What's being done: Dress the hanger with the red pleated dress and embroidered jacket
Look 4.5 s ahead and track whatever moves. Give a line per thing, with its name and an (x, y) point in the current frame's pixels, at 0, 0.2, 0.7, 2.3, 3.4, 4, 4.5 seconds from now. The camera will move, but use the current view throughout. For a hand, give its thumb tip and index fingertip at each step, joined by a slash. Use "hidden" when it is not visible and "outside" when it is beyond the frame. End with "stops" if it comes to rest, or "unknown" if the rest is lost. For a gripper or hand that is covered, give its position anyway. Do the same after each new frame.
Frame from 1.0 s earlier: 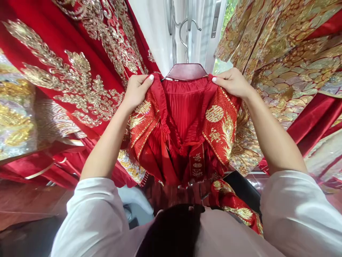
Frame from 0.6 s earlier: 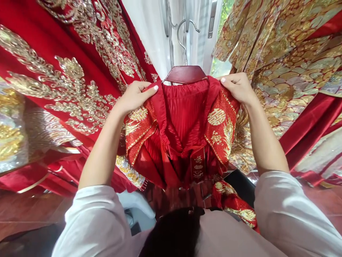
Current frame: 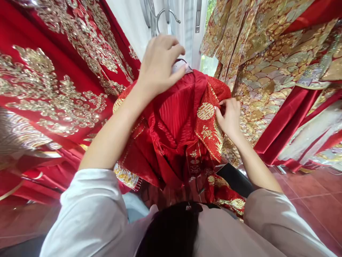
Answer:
red pleated skirt with gold embroidery: (176, 132) (175, 133) (180, 135) (181, 131) (173, 134) (175, 138) (173, 139)
left hand: (186, 66)/(183, 58) (202, 62)/(195, 70) (187, 58)/(195, 58) (139, 86)/(143, 86) (146, 78)/(141, 89) stops
right hand: (215, 108)/(217, 108) (224, 101)/(225, 110) (212, 86)/(217, 93) (209, 68)/(218, 84) (193, 79)/(199, 86) (194, 80)/(195, 86) (196, 80)/(197, 86)

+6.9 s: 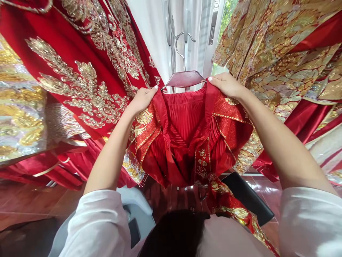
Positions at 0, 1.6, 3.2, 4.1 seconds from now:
red pleated skirt with gold embroidery: (188, 136) (187, 131) (191, 135) (190, 129)
left hand: (157, 86)/(152, 101) (186, 148)/(183, 149) unknown
right hand: (205, 79)/(218, 88) (189, 155)/(187, 156) (188, 161)/(185, 165) (184, 153)/(184, 158)

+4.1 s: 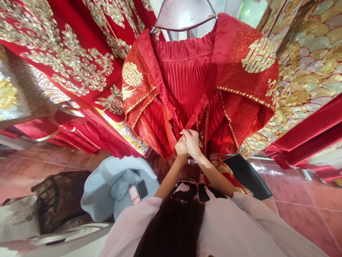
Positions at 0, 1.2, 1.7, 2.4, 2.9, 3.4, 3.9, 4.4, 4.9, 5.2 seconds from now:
red pleated skirt with gold embroidery: (193, 104) (190, 97) (191, 99) (195, 99) (195, 98) (194, 98) (193, 102) stops
right hand: (183, 130)/(182, 135) (182, 111)/(180, 117) (183, 116)/(181, 121) (181, 117)/(184, 127) (185, 134)/(185, 140) (184, 136)/(185, 139) (188, 124)/(192, 133) (188, 125)/(185, 132) (180, 131)/(180, 131) (180, 132)/(179, 133)

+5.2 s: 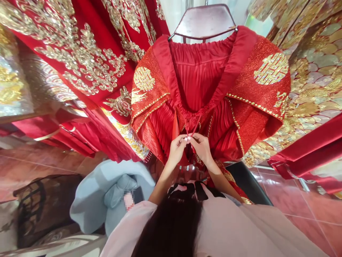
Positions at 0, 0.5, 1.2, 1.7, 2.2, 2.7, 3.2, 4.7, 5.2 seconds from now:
red pleated skirt with gold embroidery: (202, 107) (200, 107) (199, 106) (200, 108) (201, 104) (193, 104) (193, 105) (195, 108) (196, 107)
left hand: (187, 138)/(190, 139) (187, 131)/(188, 136) (188, 134)/(186, 138) (191, 133)/(190, 138) (106, 32)/(117, 50) (94, 24)/(98, 46) (162, 68)/(160, 71) (195, 67)/(200, 58) (199, 63)/(198, 71)
right hand: (188, 138)/(186, 138) (190, 137)/(188, 137) (186, 136)/(192, 128) (202, 131)/(201, 121) (339, 58)/(316, 80) outside (263, 49)/(258, 37) (205, 58)/(195, 52) (197, 67)/(191, 58)

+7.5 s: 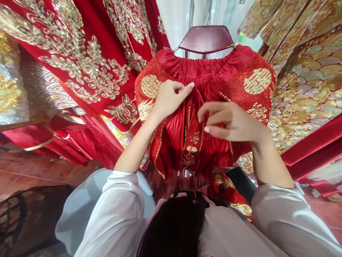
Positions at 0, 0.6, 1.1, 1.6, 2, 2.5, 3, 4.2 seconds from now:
left hand: (193, 86)/(186, 99) (191, 94)/(191, 97) (191, 77)/(181, 76) (196, 68)/(185, 69) (210, 81)/(205, 96) (193, 97)/(189, 105) (193, 70)/(173, 72) (201, 74)/(194, 79)
right hand: (203, 129)/(211, 133) (197, 96)/(195, 96) (205, 77)/(216, 77) (210, 86)/(217, 82) (225, 74)/(214, 96) (236, 71)/(220, 70) (219, 75)/(235, 69) (197, 75)/(191, 76)

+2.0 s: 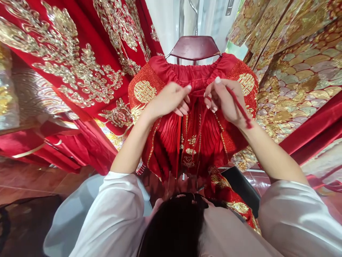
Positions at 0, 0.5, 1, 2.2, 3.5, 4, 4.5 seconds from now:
left hand: (200, 86)/(196, 99) (185, 99)/(182, 107) (184, 75)/(165, 77) (192, 79)/(186, 83) (181, 81)/(171, 87) (182, 76)/(173, 88) (178, 80)/(170, 87)
right hand: (211, 79)/(204, 99) (222, 76)/(208, 75) (209, 80)/(222, 74) (189, 80)/(183, 81) (202, 78)/(208, 81) (206, 81)/(212, 81) (204, 80)/(211, 75)

